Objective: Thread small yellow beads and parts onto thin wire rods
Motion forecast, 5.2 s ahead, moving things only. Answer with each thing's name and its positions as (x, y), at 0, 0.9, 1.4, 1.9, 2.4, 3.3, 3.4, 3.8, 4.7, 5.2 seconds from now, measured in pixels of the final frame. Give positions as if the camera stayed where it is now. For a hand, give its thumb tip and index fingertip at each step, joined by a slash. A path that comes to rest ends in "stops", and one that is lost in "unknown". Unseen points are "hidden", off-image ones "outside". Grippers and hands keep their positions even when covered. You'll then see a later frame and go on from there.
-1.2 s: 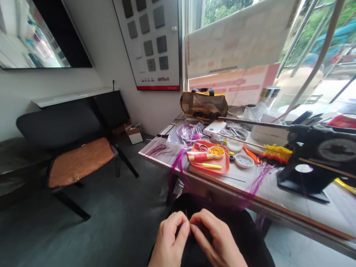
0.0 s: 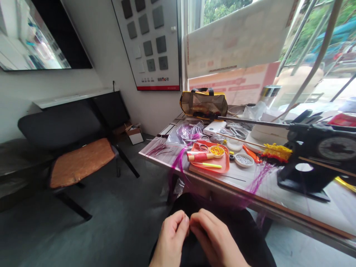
thin wire with yellow beads: (187, 219) hidden hidden (189, 220) (189, 208) (193, 219) (194, 220) (184, 209) (194, 221) hidden
green-handled needle tool: (209, 165) (209, 165) (209, 165) (209, 165) (209, 165) (204, 227) (206, 225) (201, 219) (198, 211) (206, 204)
left hand: (189, 217)/(186, 234) (186, 223)/(188, 237) (181, 207)/(176, 224) (190, 213)/(186, 227) (184, 204)/(186, 221) (194, 215)/(195, 227) (192, 217)/(194, 228) (182, 210)/(183, 222) (188, 215)/(192, 224) (201, 138)/(199, 135)
right hand: (192, 224)/(191, 233) (188, 230)/(193, 234) (183, 242)/(187, 250) (200, 205)/(195, 203) (210, 169)/(206, 170) (199, 221)/(193, 225) (199, 218)/(194, 221) (199, 222)/(192, 216) (203, 215)/(195, 224) (208, 208)/(201, 219)

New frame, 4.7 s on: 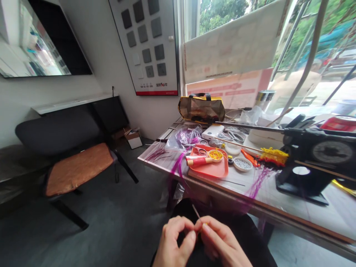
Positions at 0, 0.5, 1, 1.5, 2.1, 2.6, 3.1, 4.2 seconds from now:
thin wire with yellow beads: (195, 229) hidden hidden hidden (236, 213) (218, 215) hidden hidden
green-handled needle tool: (199, 218) (207, 211) (206, 212) (206, 210) (236, 211) (223, 221) (213, 258) outside
red thread spool: (200, 161) (200, 161) (200, 161) (204, 160) (206, 242) (209, 255) hidden hidden
left hand: (189, 223)/(193, 232) (200, 143)/(199, 139) (201, 155)/(200, 151) (206, 161)/(203, 158) (216, 265)/(213, 250) (222, 261)/(210, 266) outside (218, 256)/outside
right hand: (203, 223)/(196, 232) (209, 215)/(202, 226) (209, 216)/(202, 226) (211, 215)/(204, 225) (226, 216)/(229, 223) (215, 246)/(222, 233) outside/(212, 264) (206, 255)/outside

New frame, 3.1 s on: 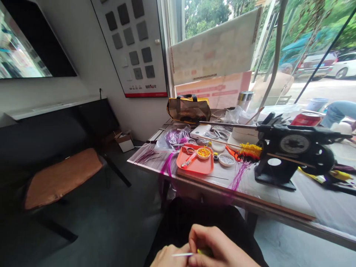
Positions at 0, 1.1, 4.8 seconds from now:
green-handled needle tool: (197, 253) (191, 266) (193, 196)
left hand: outside (203, 251)/outside (171, 185)/(169, 196)
right hand: (184, 263)/(197, 259) (194, 251)/outside (197, 191)/(197, 193)

